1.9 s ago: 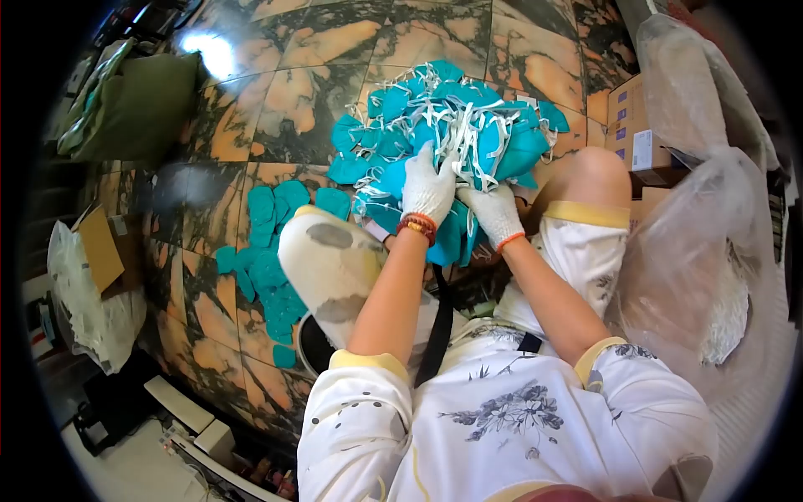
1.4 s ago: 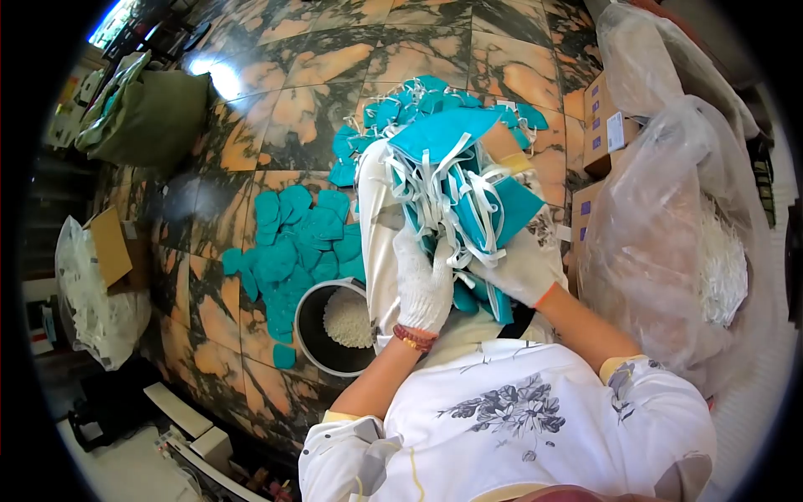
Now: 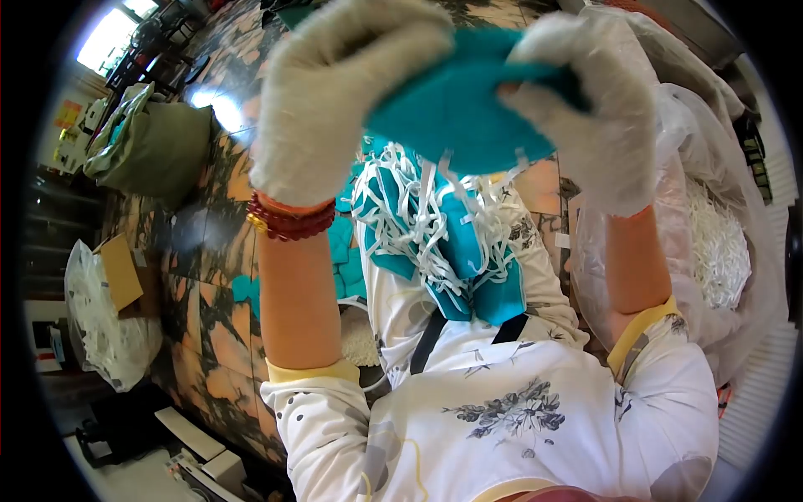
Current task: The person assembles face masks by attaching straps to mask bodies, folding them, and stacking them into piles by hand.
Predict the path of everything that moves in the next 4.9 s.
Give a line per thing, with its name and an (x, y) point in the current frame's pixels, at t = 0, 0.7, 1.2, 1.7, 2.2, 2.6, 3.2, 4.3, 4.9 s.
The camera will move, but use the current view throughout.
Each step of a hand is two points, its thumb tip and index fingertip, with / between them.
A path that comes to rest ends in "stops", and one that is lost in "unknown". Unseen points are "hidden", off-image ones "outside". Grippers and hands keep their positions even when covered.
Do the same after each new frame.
small stack of teal masks: (464, 107) (292, 232) (349, 248) (396, 133) (532, 72) (561, 76) (489, 329) (495, 95) (470, 104)
left hand: (426, 64)/(438, 24) (228, 267)/(254, 218) (326, 249)/(316, 192) (359, 165)/(354, 126) (426, 221)/(431, 186) (460, 280)/(474, 281) (437, 325)/(444, 325) (349, 319)/(332, 297) (469, 270)/(484, 252)
right hand: (510, 90)/(523, 83) (446, 189)/(472, 179) (583, 82)/(594, 63) (505, 153)/(477, 108) (548, 85)/(524, 86) (583, 87)/(547, 73) (501, 314)/(478, 299) (535, 92)/(475, 98) (506, 77)/(448, 78)

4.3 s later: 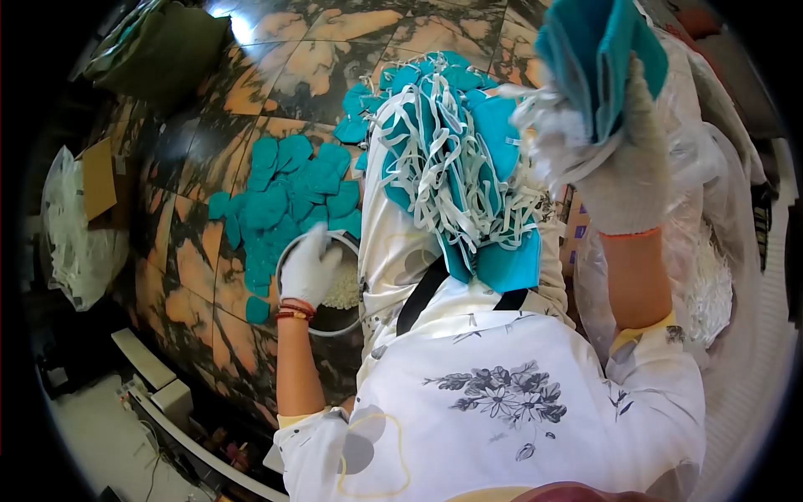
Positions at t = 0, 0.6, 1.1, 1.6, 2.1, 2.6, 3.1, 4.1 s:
small stack of teal masks: (600, 60) (579, 56) (555, 58) (565, 68) (721, 140) (549, 329) (659, 192) (397, 180)
left hand: (335, 253)/(321, 227) (512, 226)/(526, 212) (526, 198)/(530, 203) (521, 215)/(530, 224) (458, 260)/(456, 269) (474, 295)/(487, 267) (320, 281)/(321, 275) (376, 188)/(369, 157)
right hand: (637, 76)/(578, 54) (631, 50)/(568, 22) (615, 49)/(565, 27) (629, 56)/(587, 31) (714, 148)/(689, 113) (509, 307)/(482, 293) (655, 186)/(643, 171) (548, 144)/(558, 86)

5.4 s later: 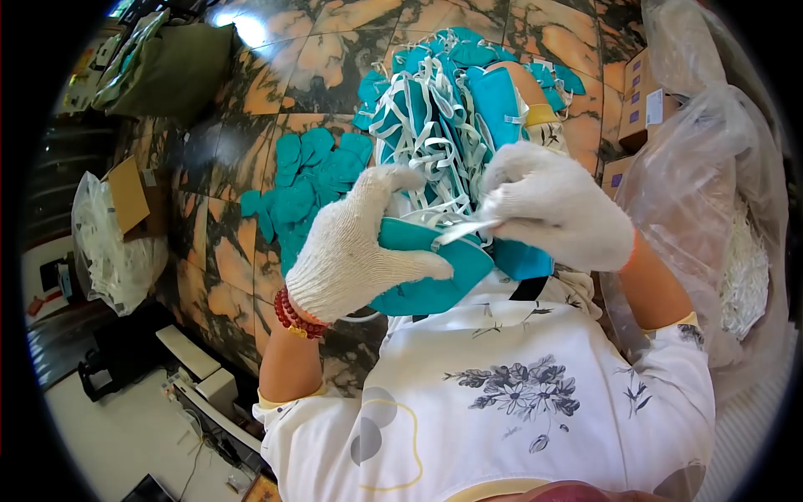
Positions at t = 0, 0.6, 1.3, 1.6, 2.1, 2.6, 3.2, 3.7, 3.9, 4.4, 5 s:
small stack of teal masks: (427, 270) (412, 288) (435, 341) (320, 280) (397, 290) (422, 305) (423, 297) (423, 307) (433, 354) (452, 372) (244, 205)
left hand: (437, 272)/(414, 181) (412, 300)/(402, 257) (446, 358)/(445, 315) (301, 254)/(313, 247) (426, 235)/(447, 221) (430, 232)/(403, 158) (436, 263)/(410, 241) (441, 293)/(420, 253) (446, 330)/(446, 300) (453, 390)/(443, 370) (227, 205)/(243, 206)
right hand: (499, 226)/(495, 222) (559, 276)/(523, 188) (497, 342)/(485, 355) (676, 164)/(639, 188) (427, 262)/(447, 236) (419, 251)/(414, 226) (466, 234)/(457, 219) (457, 271)/(438, 243) (496, 343)/(443, 310) (557, 427)/(542, 398) unknown

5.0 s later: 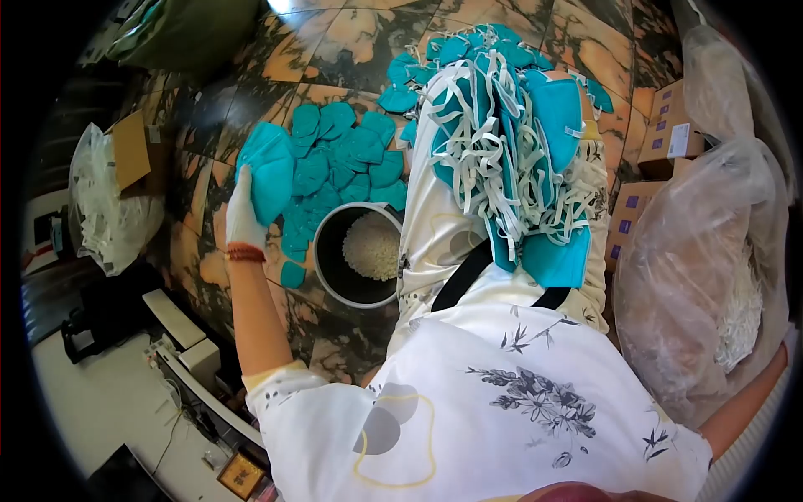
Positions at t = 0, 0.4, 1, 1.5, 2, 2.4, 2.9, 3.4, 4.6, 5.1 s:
small stack of teal masks: (267, 169) (308, 129) stops
small stack of teal masks: hidden hidden hidden (540, 237) (618, 151) (609, 118) (640, 78) (747, 111) (712, 204) (726, 149)
left hand: (245, 168)/(260, 172) (289, 163)/(287, 162) (510, 264)/(522, 262) (492, 228)/(503, 210) (559, 141)/(534, 114) (548, 136)/(548, 100) (622, 157)/(613, 142) (545, 253)/(552, 263) (369, 273)/(372, 279) (473, 249)/(475, 210)

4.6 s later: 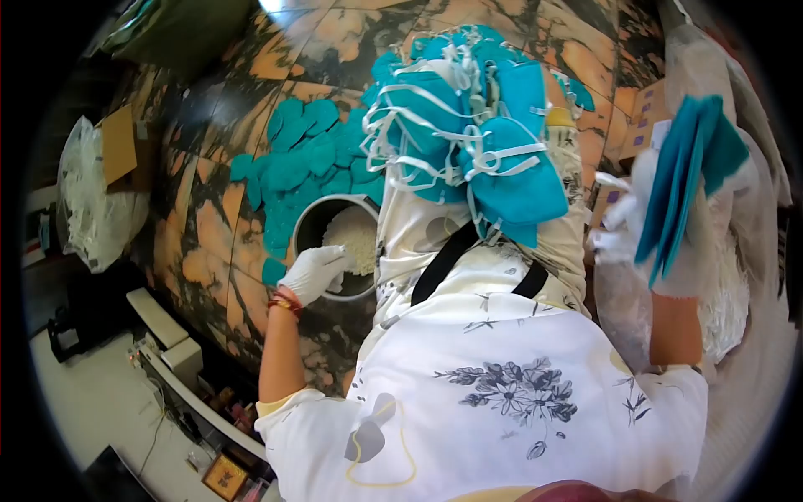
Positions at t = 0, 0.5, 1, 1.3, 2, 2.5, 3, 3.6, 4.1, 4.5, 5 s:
small stack of teal masks: (688, 176) (692, 109) (718, 131) (705, 105) (732, 177) (717, 150) (711, 159) (634, 270) (558, 383) (656, 261) (463, 188)
left hand: (346, 262)/(349, 268) (442, 219)/(443, 180) (555, 273)/(578, 227) (576, 248)/(580, 244) (581, 290)/(577, 261) (589, 249)/(584, 254) (587, 257)/(582, 259) (501, 279)/(499, 278) (481, 343)/(501, 325) (327, 247)/(330, 246) (444, 227)/(415, 131)
right hand: (687, 187)/(658, 155) (691, 112)/(652, 67) (712, 96)/(682, 52) (719, 87)/(698, 52) (731, 90)/(705, 50) (731, 98)/(706, 55) (728, 102)/(702, 57) (664, 247)/(642, 196) (557, 372)/(538, 361) (624, 289)/(608, 265) (476, 212)/(464, 149)

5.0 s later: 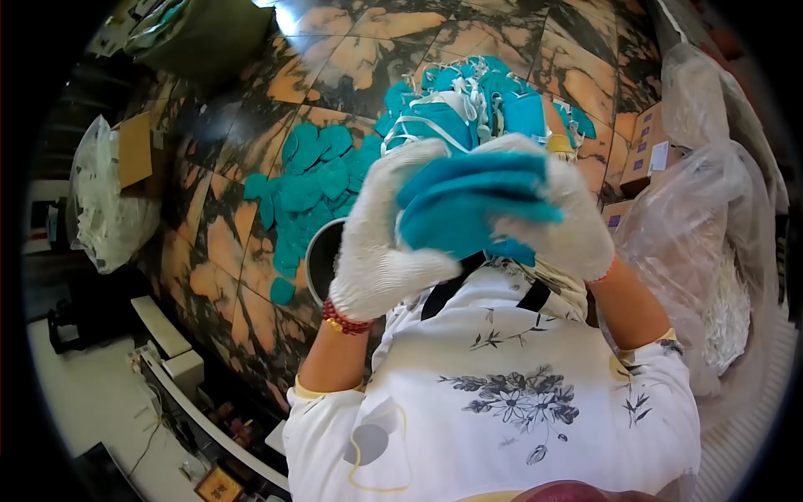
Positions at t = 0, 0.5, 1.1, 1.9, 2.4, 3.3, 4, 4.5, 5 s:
small stack of teal masks: (474, 203) (454, 165) (520, 303) (473, 275) (494, 350) (455, 302) (412, 278) (431, 247) (460, 255)
left hand: (457, 238)/(435, 154) (438, 180)/(432, 148) (533, 296)/(531, 179) (494, 272)/(475, 201) (498, 366)/(494, 323) (451, 313)/(435, 261) (379, 190)/(456, 216) (389, 175)/(358, 140) (454, 191)/(442, 173)
right hand: (485, 225)/(476, 170) (551, 187)/(552, 127) (535, 243)/(511, 220) (526, 247)/(517, 230) (590, 379)/(578, 363) (513, 279)/(495, 261) (492, 245)/(486, 201) (479, 237)/(474, 212) (486, 248)/(490, 203)

